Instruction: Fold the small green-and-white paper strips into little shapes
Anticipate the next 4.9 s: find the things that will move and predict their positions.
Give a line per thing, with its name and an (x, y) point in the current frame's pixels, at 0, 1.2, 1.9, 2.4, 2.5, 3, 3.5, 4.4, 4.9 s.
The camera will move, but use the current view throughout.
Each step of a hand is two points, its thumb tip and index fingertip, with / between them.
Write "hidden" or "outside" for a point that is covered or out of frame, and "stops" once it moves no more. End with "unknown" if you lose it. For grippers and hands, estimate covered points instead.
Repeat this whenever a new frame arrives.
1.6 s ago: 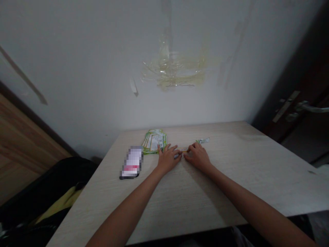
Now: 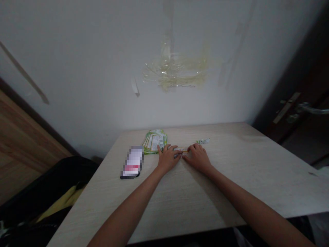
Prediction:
right hand: (184, 156)/(188, 151) (187, 155)/(186, 152) (187, 154)/(186, 152) (187, 155)/(185, 155) (187, 155)/(185, 155) (186, 156)/(184, 157) (186, 155)/(184, 156) stops

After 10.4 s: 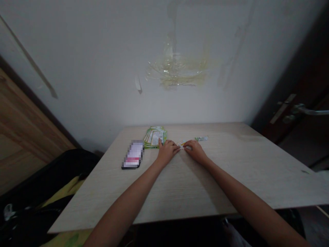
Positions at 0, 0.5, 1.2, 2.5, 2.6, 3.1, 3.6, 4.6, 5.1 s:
right hand: (185, 148)/(183, 147) (185, 148)/(183, 147) (184, 149)/(182, 147) (185, 149)/(182, 149) (185, 149)/(182, 149) (185, 152)/(182, 152) (184, 152)/(180, 151) stops

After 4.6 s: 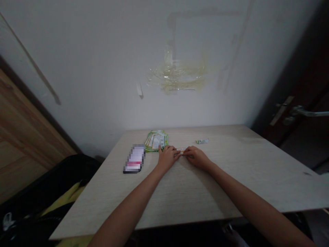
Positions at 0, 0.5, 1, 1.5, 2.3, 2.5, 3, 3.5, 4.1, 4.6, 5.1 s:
left hand: (180, 155)/(181, 152) (179, 155)/(181, 149) (179, 158)/(181, 156) (179, 160)/(181, 156) (180, 160)/(182, 156) (180, 160)/(182, 156) (180, 161)/(182, 155) (178, 161)/(182, 154) (177, 161)/(182, 154) (178, 160)/(181, 153) (178, 158)/(179, 154)

